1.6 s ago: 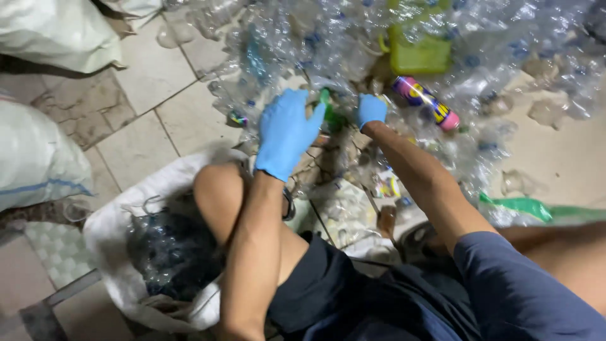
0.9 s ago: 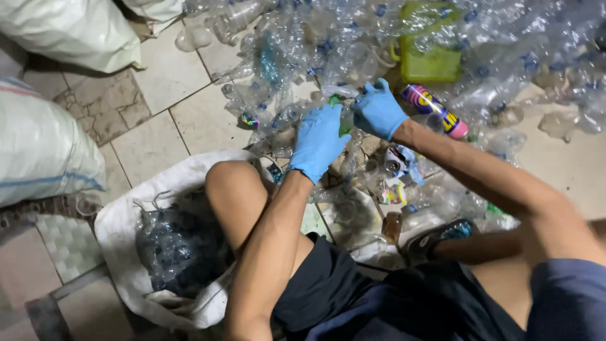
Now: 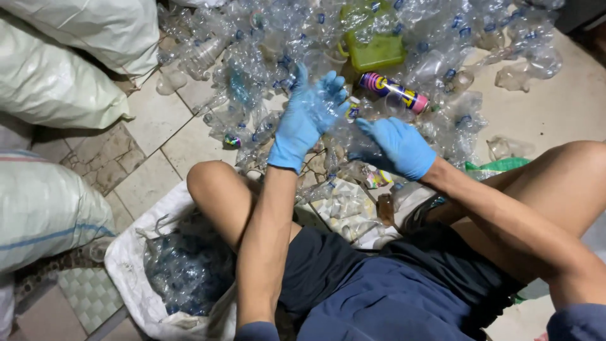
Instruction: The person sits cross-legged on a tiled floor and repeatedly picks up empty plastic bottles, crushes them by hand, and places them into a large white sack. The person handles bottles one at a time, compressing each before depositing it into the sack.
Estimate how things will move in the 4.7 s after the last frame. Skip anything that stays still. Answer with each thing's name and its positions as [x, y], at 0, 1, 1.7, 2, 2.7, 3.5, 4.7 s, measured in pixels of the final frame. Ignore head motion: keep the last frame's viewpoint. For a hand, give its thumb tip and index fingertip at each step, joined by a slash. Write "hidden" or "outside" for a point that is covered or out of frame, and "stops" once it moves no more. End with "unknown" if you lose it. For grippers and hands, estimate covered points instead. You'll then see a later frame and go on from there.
clear plastic bottle with blue neck ring: [339, 123] [328, 137] [328, 137] [333, 126] [321, 139] [326, 141] [327, 142]
left hand: [298, 66]/[333, 72] [299, 103]/[297, 115] [290, 109]/[292, 116] [291, 102]/[299, 103] [278, 108]/[290, 115] [293, 118]/[299, 118] [288, 104]/[295, 117]
right hand: [360, 151]/[367, 127] [347, 128]/[341, 161] [342, 160]/[348, 123] [363, 132]/[365, 128] [333, 147]/[334, 164] [345, 148]/[340, 125] [333, 166]/[334, 119]

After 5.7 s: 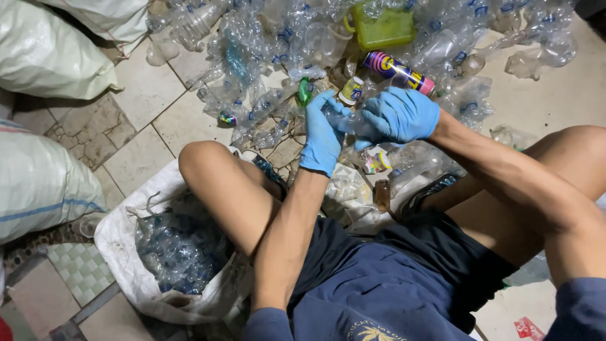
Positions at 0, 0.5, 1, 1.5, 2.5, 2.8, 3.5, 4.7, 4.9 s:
clear plastic bottle with blue neck ring: [353, 123] [343, 116] [338, 117] [325, 122] [327, 122] [330, 128] [341, 121] [343, 149] [339, 142]
left hand: [334, 89]/[333, 102] [322, 83]/[332, 107] [328, 76]/[323, 94] [301, 80]/[300, 103] [302, 87]/[297, 106] [310, 94]/[304, 106] [314, 88]/[312, 108] [347, 119]/[328, 122] [328, 106]/[313, 113]
right hand: [368, 131]/[367, 114] [365, 96]/[366, 118] [356, 105]/[352, 124] [335, 142]/[335, 109] [352, 122]/[337, 127] [345, 146]/[337, 133] [354, 137]/[359, 112] [359, 148]/[347, 159] [346, 130]/[355, 162]

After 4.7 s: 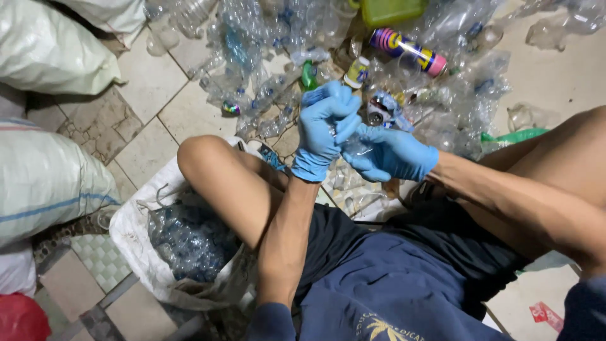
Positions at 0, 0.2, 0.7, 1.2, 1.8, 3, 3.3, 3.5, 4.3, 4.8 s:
clear plastic bottle with blue neck ring: [347, 138] [342, 131] [333, 127] [348, 120] [349, 116] [343, 94] [155, 158] [108, 239] [181, 262] [165, 271]
left hand: [349, 107]/[330, 111] [329, 94]/[314, 101] [322, 90]/[309, 100] [343, 84]/[335, 109] [324, 86]/[324, 105] [337, 101]/[338, 105] [137, 166]/[167, 149] [95, 247]/[101, 235] [184, 262]/[185, 263] [167, 268]/[171, 270]
right hand: [363, 136]/[351, 148] [349, 119]/[360, 151] [352, 140]/[337, 141] [362, 138]/[354, 119] [350, 129]/[357, 107] [399, 59]/[370, 79] [385, 80]/[377, 82] [384, 120]/[406, 125] [426, 133]/[416, 132] [420, 131]/[425, 135]

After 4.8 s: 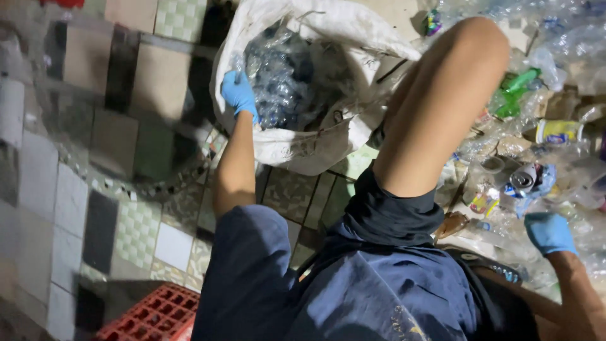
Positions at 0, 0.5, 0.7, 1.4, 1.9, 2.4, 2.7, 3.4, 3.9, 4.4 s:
clear plastic bottle with blue neck ring: [237, 72] [252, 69] hidden hidden hidden hidden hidden hidden hidden hidden
left hand: [240, 72]/[241, 77] [251, 67]/[251, 64] [264, 66]/[260, 65] [430, 50]/[441, 50] outside outside outside outside outside outside
right hand: [528, 218]/[522, 224] [529, 203]/[521, 222] [533, 203]/[528, 219] [563, 191]/[563, 198] outside outside outside outside outside outside

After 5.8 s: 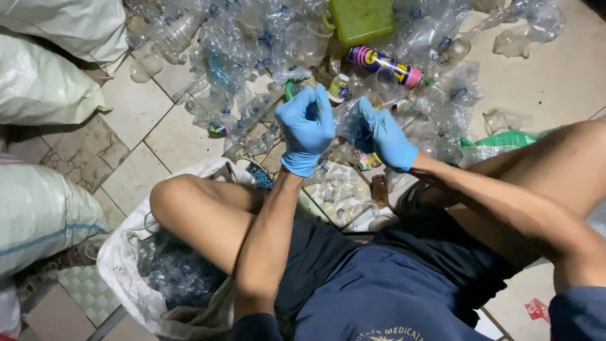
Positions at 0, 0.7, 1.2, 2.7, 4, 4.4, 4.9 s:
clear plastic bottle with blue neck ring: [345, 123] [362, 106] [327, 123] hidden [322, 113] [337, 130] [276, 68]
left hand: [319, 87]/[318, 119] [317, 104]/[313, 123] [342, 127]/[337, 135] [356, 129]/[346, 147] [315, 119]/[328, 129] [323, 124]/[336, 137] [344, 99]/[353, 119]
right hand: [358, 101]/[367, 139] [352, 132]/[352, 114] [353, 148]/[341, 129] [354, 112]/[349, 126] [339, 126]/[344, 125] [337, 122]/[340, 140] [341, 151]/[352, 125]

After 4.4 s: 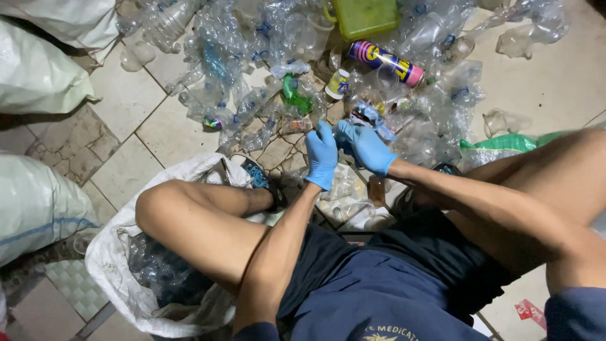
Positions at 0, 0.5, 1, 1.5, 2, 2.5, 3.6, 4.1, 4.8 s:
clear plastic bottle with blue neck ring: [341, 138] [345, 131] [351, 147] [353, 144] [352, 151] [353, 158] [351, 145] [359, 134] [206, 137]
left hand: [321, 123]/[333, 136] [344, 98]/[352, 119] [345, 117]/[353, 141] [340, 115]/[358, 135] [334, 126]/[334, 155] [331, 136]/[345, 144] [329, 130]/[342, 145] [353, 135]/[367, 139] [217, 154]/[237, 145]
right hand: [335, 120]/[337, 139] [339, 152]/[351, 126] [358, 146]/[355, 134] [363, 154]/[366, 129] [355, 151]/[364, 137] [360, 147]/[371, 148] [350, 147]/[359, 136] [356, 119]/[362, 118] [384, 116]/[389, 117]

